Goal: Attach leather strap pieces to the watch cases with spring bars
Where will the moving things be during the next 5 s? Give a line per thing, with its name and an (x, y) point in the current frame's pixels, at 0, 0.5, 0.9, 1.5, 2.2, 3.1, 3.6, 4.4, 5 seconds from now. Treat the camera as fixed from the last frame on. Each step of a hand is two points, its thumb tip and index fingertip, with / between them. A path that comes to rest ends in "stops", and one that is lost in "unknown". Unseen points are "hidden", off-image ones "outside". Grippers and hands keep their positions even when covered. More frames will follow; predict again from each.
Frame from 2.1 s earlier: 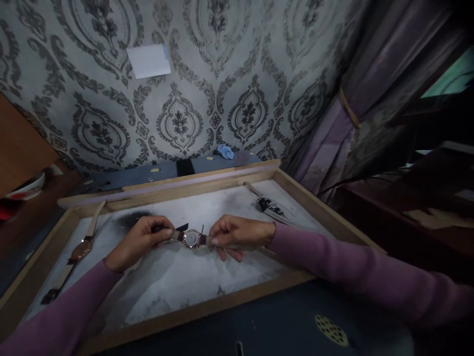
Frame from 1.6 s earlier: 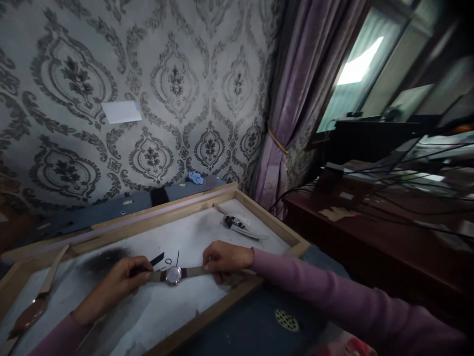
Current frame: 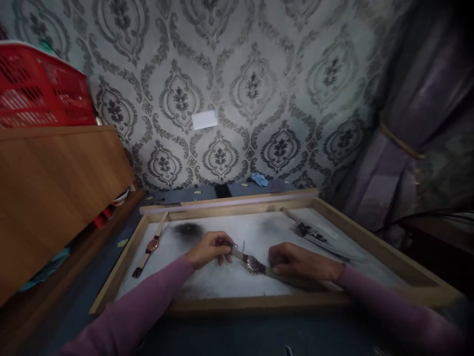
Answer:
silver watch with brown and grey strap: (253, 264) (266, 250) (298, 238) (302, 237) (301, 221) (306, 227) stops
rose-gold watch with dark brown strap: (153, 245) (153, 245) (153, 245) (153, 245) (153, 245) (153, 245) (155, 243) (211, 234) (241, 234)
flat dark ruler: hidden hidden hidden hidden (222, 241) (209, 243) (207, 239) hidden hidden
thin metal spring bar tool: hidden hidden hidden (236, 252) (236, 252) (198, 228) (195, 231) stops
left hand: (238, 250)/(235, 248) (237, 231)/(235, 225) (239, 241)/(239, 243) (238, 246)/(241, 248) (219, 244)/(220, 247) (193, 231)/(195, 234) (160, 237)/(159, 238) (216, 216)/(217, 230) (235, 218)/(240, 227)
right hand: (273, 272)/(277, 272) (285, 258)/(282, 259) (318, 253)/(315, 253) (314, 235)/(308, 229) (301, 227)/(298, 224) (222, 237)/(220, 242) (223, 238)/(217, 239) (217, 229)/(211, 240) (243, 223)/(242, 237)

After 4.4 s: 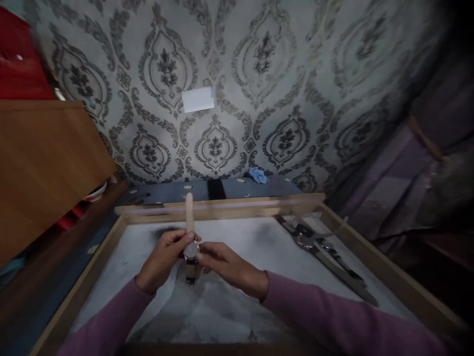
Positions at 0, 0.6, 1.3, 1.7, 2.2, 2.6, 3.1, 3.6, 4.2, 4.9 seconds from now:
rose-gold watch with dark brown strap: (191, 251) (226, 252) (227, 249) (232, 251) (231, 253) (233, 265) (235, 278) (237, 280) (234, 277) (248, 319)
thin metal spring bar tool: (176, 240) (176, 240) (176, 240) (176, 240) (176, 240) (176, 240) (176, 240) (175, 238) (175, 236) (202, 311)
left hand: (196, 233)/(198, 247) (221, 235)/(226, 244) (217, 240)/(214, 238) (223, 247)/(222, 241) (235, 260)/(236, 256) (237, 262)/(237, 270) (241, 276)/(240, 284) (243, 280)/(241, 286) (244, 275)/(239, 290) (268, 328)/(256, 339)
right hand: (194, 254)/(189, 262) (229, 244)/(228, 257) (235, 260)/(233, 258) (239, 245)/(233, 247) (237, 242)/(231, 243) (238, 232)/(232, 232) (179, 243)/(178, 239) (179, 246)/(178, 238) (181, 242)/(182, 242) (220, 254)/(219, 255)

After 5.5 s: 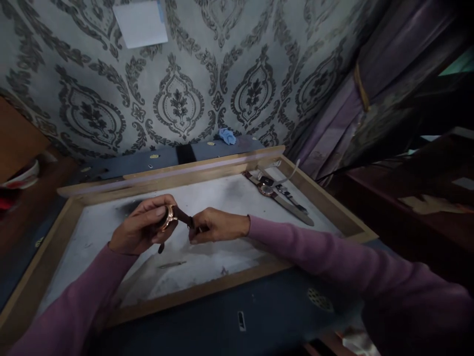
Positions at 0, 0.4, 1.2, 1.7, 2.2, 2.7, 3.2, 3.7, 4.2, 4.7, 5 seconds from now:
rose-gold watch with dark brown strap: (168, 217) (167, 213) (175, 202) (193, 209) (204, 219) (205, 220) (202, 216) (202, 219) (200, 221) stops
thin metal spring bar tool: (172, 264) (172, 264) (226, 239) (243, 179) (235, 184) (231, 193) (225, 192) (216, 200) (211, 202) (209, 211) (210, 213)
left hand: (169, 207)/(176, 217) (169, 203)/(176, 208) (184, 195)/(181, 203) (199, 202)/(199, 208) (213, 215)/(210, 225) (214, 217)/(214, 224) (212, 215)/(212, 220) (211, 220)/(209, 223) (209, 219)/(211, 222) (207, 215)/(208, 227) (210, 224)/(207, 228)
right hand: (191, 244)/(191, 244) (179, 266)/(177, 267) (227, 245)/(208, 242) (228, 201)/(221, 196) (221, 194)/(216, 199) (216, 204)/(218, 204) (208, 200)/(212, 204) (206, 204)/(209, 206) (206, 206)/(208, 208) (208, 215)/(212, 216) (208, 217)/(211, 220)

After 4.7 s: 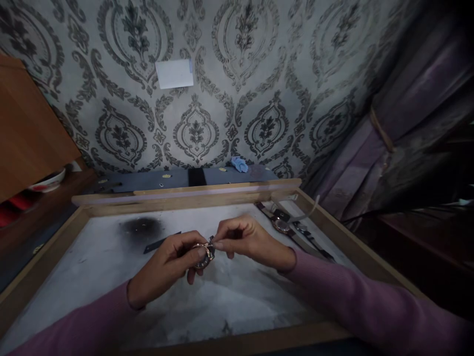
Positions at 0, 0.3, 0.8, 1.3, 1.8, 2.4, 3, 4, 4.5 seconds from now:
rose-gold watch with dark brown strap: (202, 255) (202, 257) (200, 256) (201, 259) (198, 256) (197, 256) (196, 256) (198, 231) (210, 226)
left hand: (211, 247)/(211, 262) (214, 259)/(209, 263) (210, 258)/(208, 260) (211, 262)/(211, 265) (207, 259)/(211, 258) (205, 258)/(209, 259) (204, 257)/(207, 257) (193, 230)/(187, 228) (207, 233)/(216, 249)
right hand: (212, 247)/(216, 249) (212, 250)/(215, 254) (214, 247)/(219, 252) (217, 246)/(220, 254) (220, 248)/(222, 256) (219, 249)/(217, 255) (219, 250)/(213, 253) (215, 238)/(215, 243) (217, 224)/(216, 230)

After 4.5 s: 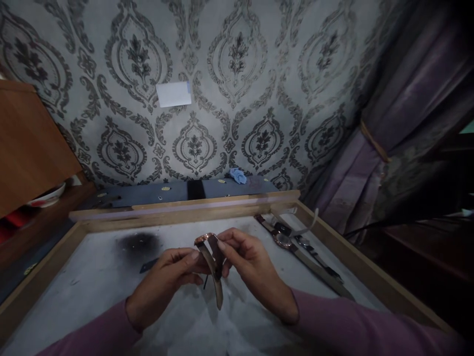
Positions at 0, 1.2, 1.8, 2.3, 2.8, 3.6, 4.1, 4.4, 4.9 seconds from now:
rose-gold watch with dark brown strap: (207, 243) (203, 255) (206, 278) (216, 276) (217, 276) (208, 275) (208, 274) (209, 279) (210, 279)
thin metal spring bar tool: hidden (215, 260) (205, 269) (210, 256) (209, 250) (211, 265) (210, 271) (210, 274) (208, 270)
left hand: (205, 251)/(214, 268) (199, 255)/(199, 267) (196, 283)/(194, 290) (211, 299)/(210, 293) (214, 287)/(205, 294) (204, 282)/(194, 286) (204, 282)/(198, 281) (204, 284)/(197, 284) (204, 286)/(197, 285)
right hand: (215, 242)/(214, 248) (215, 260)/(221, 272) (207, 274)/(217, 283) (209, 258)/(220, 274) (210, 253)/(221, 268) (215, 271)/(219, 284) (215, 273)/(224, 286) (210, 274)/(215, 288) (210, 270)/(216, 286)

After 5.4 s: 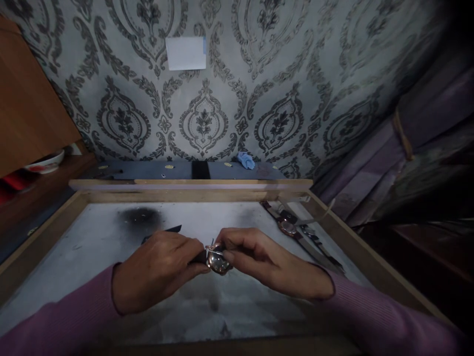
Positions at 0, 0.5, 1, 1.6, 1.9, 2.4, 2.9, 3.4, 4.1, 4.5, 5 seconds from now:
rose-gold watch with dark brown strap: (218, 260) (217, 259) (217, 260) (216, 249) (216, 247) (221, 247) (211, 248) (206, 249) (199, 240) stops
thin metal spring bar tool: (216, 252) (217, 252) (217, 252) (222, 243) (221, 239) (225, 235) (219, 259) (205, 264) (200, 271) (212, 233) (215, 231)
left hand: (212, 265)/(200, 266) (211, 263)/(197, 265) (212, 263)/(200, 265) (208, 250)/(203, 261) (208, 250)/(208, 261) (208, 258)/(206, 262) (203, 240)/(196, 251) (198, 235)/(188, 245) (208, 237)/(212, 239) (204, 237)/(209, 243) (209, 248)/(210, 247)
right hand: (217, 252)/(221, 268) (218, 250)/(221, 268) (218, 250)/(222, 270) (225, 247)/(232, 263) (224, 242)/(233, 260) (227, 237)/(238, 255) (227, 260)/(228, 273) (214, 268)/(214, 277) (210, 273)/(203, 278) (219, 236)/(221, 253) (218, 229)/(216, 244)

